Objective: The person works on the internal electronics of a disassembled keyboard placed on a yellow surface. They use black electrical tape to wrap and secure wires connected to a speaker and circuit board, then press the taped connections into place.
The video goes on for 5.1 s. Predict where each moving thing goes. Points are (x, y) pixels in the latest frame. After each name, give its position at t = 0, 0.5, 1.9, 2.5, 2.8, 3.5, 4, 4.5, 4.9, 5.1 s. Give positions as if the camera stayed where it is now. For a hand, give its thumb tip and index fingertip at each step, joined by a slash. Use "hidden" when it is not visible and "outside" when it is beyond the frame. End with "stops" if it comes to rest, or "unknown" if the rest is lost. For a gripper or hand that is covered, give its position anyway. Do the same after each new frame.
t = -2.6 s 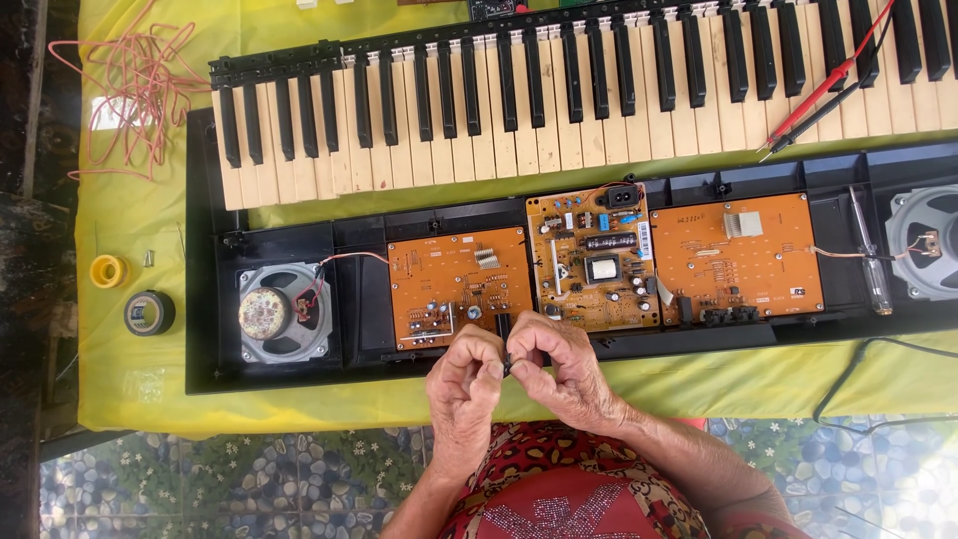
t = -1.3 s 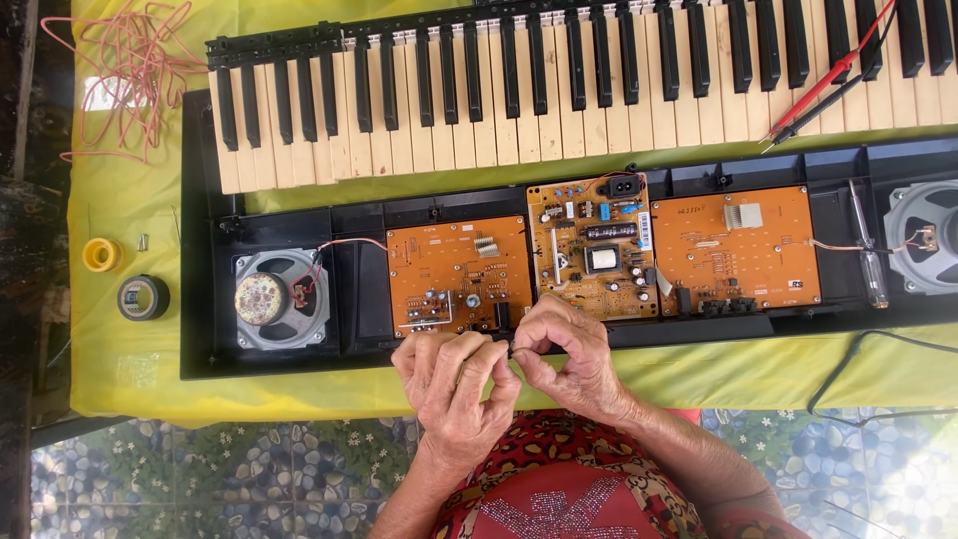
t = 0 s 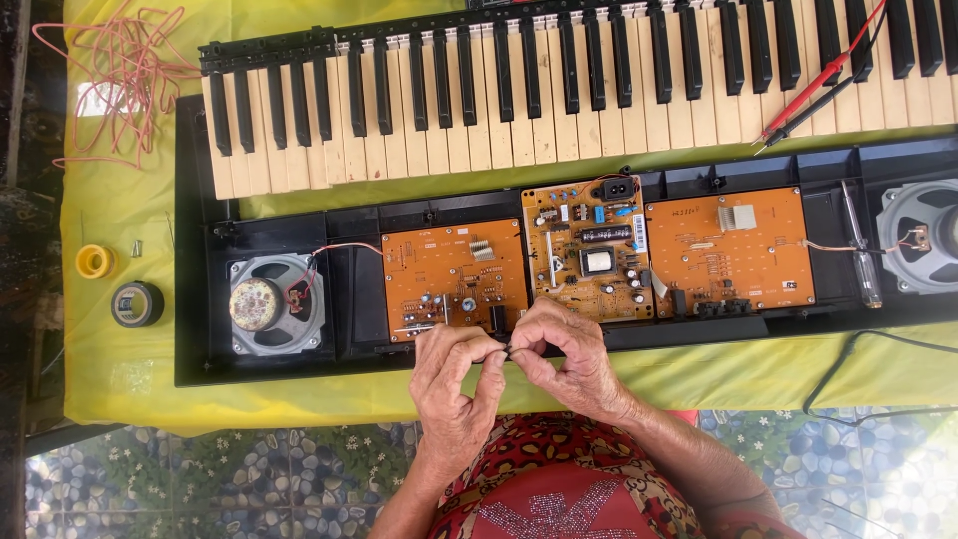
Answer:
piece of black electrical tape: (507, 352) (502, 360) (511, 359) (497, 350) (498, 348) (536, 343) (555, 390) (621, 312) (610, 301) (609, 300)
left hand: (504, 356)/(499, 349) (497, 359)/(495, 368) (507, 363)/(502, 369) (487, 349)/(490, 355) (490, 352)/(492, 355) (539, 361)/(528, 359) (554, 410)/(540, 408) (493, 343)/(487, 327) (451, 323)/(450, 309) (444, 317)/(452, 306)
right hand: (514, 359)/(518, 353) (511, 364)/(516, 364) (516, 356)/(520, 362) (533, 338)/(509, 353) (504, 365)/(509, 348) (540, 355)/(542, 343) (563, 393)/(565, 388) (617, 320)/(633, 316) (608, 310)/(622, 300) (609, 299)/(616, 299)

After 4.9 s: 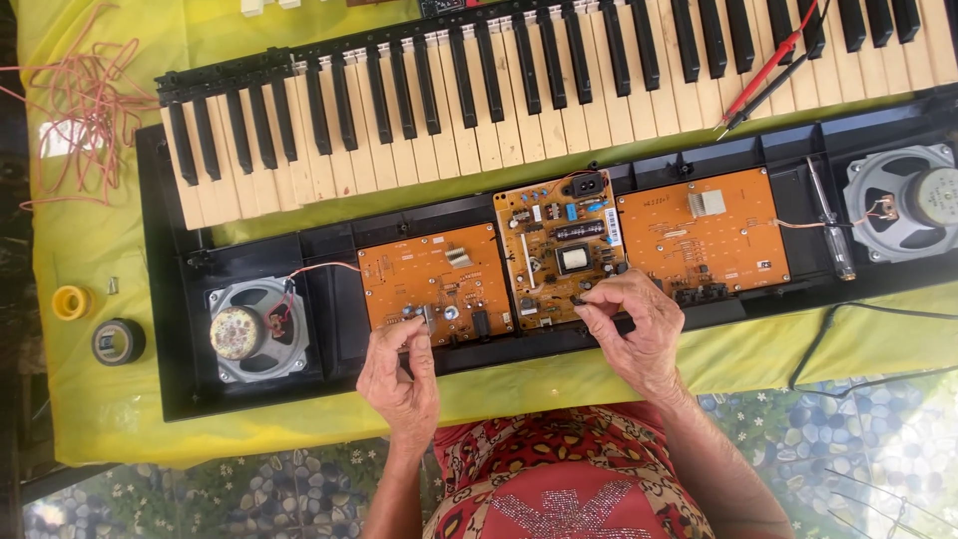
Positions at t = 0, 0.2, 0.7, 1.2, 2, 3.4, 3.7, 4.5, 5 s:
piece of black electrical tape: (579, 301) (578, 300) (581, 304) (541, 288) (428, 232) (411, 330) (415, 332) (428, 335) (395, 277)
left hand: (423, 337)/(420, 324) (415, 332)/(422, 320) (411, 332)/(418, 322) (413, 336)/(418, 323) (425, 239)/(425, 223) (422, 332)/(410, 330) (411, 341)/(406, 333) (418, 367)/(407, 359) (307, 352)/(303, 347)
right hand: (578, 310)/(590, 299) (577, 300)/(585, 298) (581, 302)/(588, 301) (546, 284)/(543, 281) (442, 222)/(443, 220) (414, 333)/(419, 323) (440, 362)/(430, 331) (447, 333)/(445, 329) (411, 277)/(412, 274)

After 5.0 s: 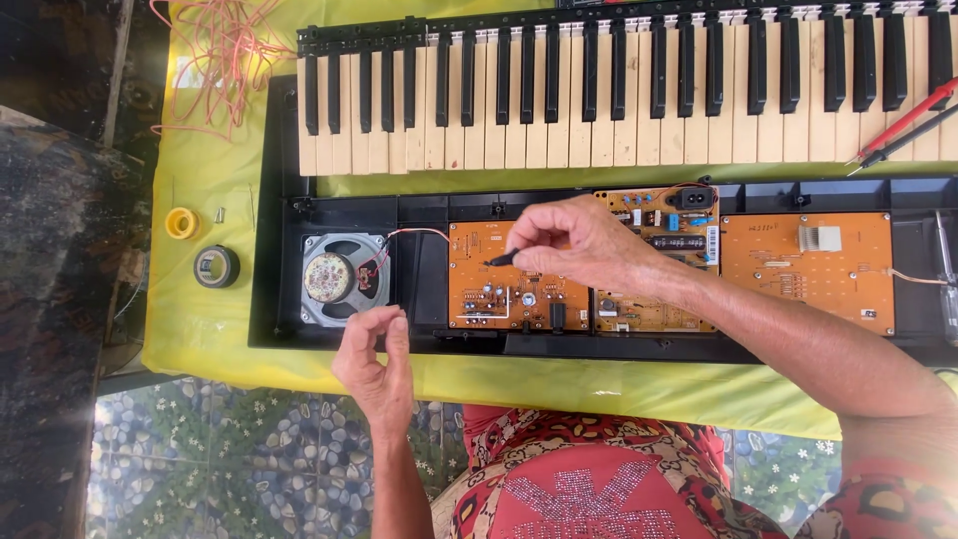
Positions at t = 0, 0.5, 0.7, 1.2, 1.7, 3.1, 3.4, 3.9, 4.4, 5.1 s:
piece of black electrical tape: (501, 259) (432, 245) (400, 245) (376, 243) (372, 276) hidden hidden hidden hidden (358, 283)
left hand: (403, 315)/(400, 309) (324, 327)/(309, 321) (336, 320)/(329, 316) (373, 301)/(363, 292) (381, 304)/(366, 292) (346, 307)/(356, 306) (351, 305)/(362, 302) (352, 306)/(361, 301) (365, 313)/(360, 302) (374, 326)/(352, 300)
right hand: (517, 262)/(518, 259) (443, 251)/(443, 246) (412, 248)/(412, 242) (389, 246)/(389, 241) (389, 280)/(390, 275) (337, 276)/(354, 285) (342, 272)/(359, 284) (343, 275)/(361, 283) (354, 287)/(364, 283) (384, 296)/(369, 283)

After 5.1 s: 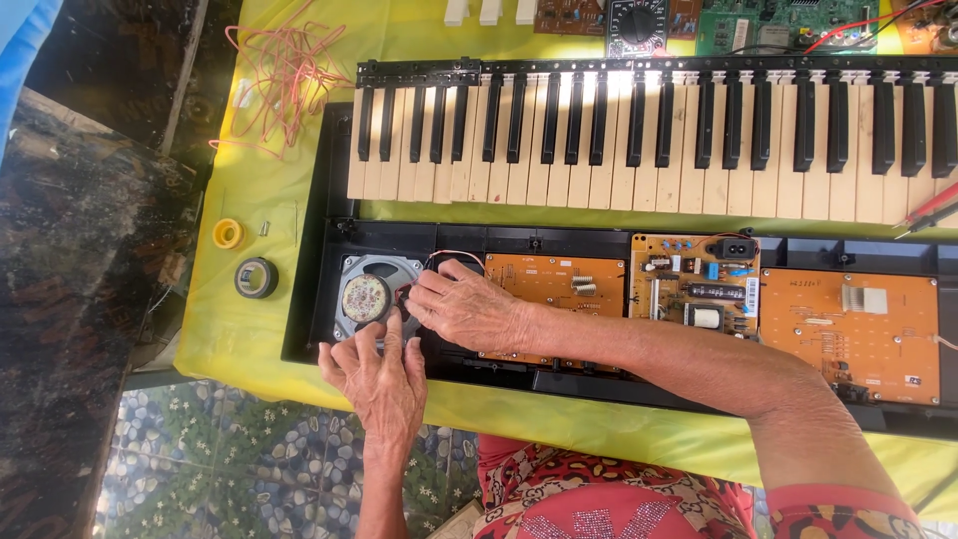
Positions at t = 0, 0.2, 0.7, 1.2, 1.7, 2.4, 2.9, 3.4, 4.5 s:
left hand: (413, 340)/(396, 312) (421, 341)/(393, 309) (425, 347)/(394, 310) (434, 348)/(395, 315) (421, 345)/(394, 310) (423, 343)/(396, 307) (422, 348)/(398, 317) (425, 347)/(405, 312) (415, 342)/(398, 311)

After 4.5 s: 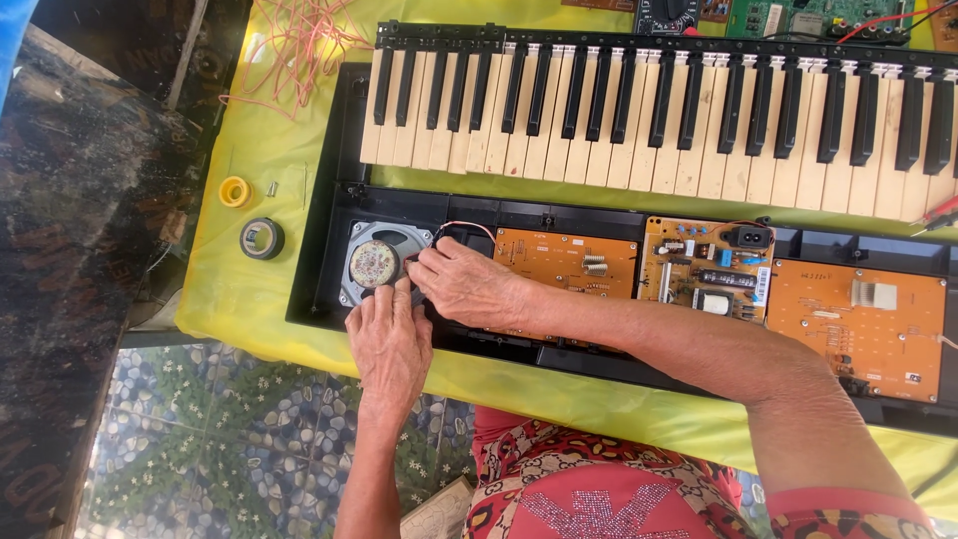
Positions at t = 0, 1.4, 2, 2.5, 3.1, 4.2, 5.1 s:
short pink speaker wire: (461, 223) (461, 223) (461, 223) (461, 223) (461, 223) (461, 223) (454, 254)
left hand: (422, 309)/(406, 277) (423, 311)/(406, 277) (425, 311)/(408, 276) (423, 309)/(409, 275) (426, 312)/(412, 285) (429, 312)/(410, 285) (434, 317)/(425, 292)
right hand: (420, 282)/(422, 270) (440, 277)/(434, 270) (408, 265)/(419, 242) (404, 260)/(416, 254) (402, 277)/(413, 269) (405, 252)/(421, 255) (454, 262)/(468, 256)

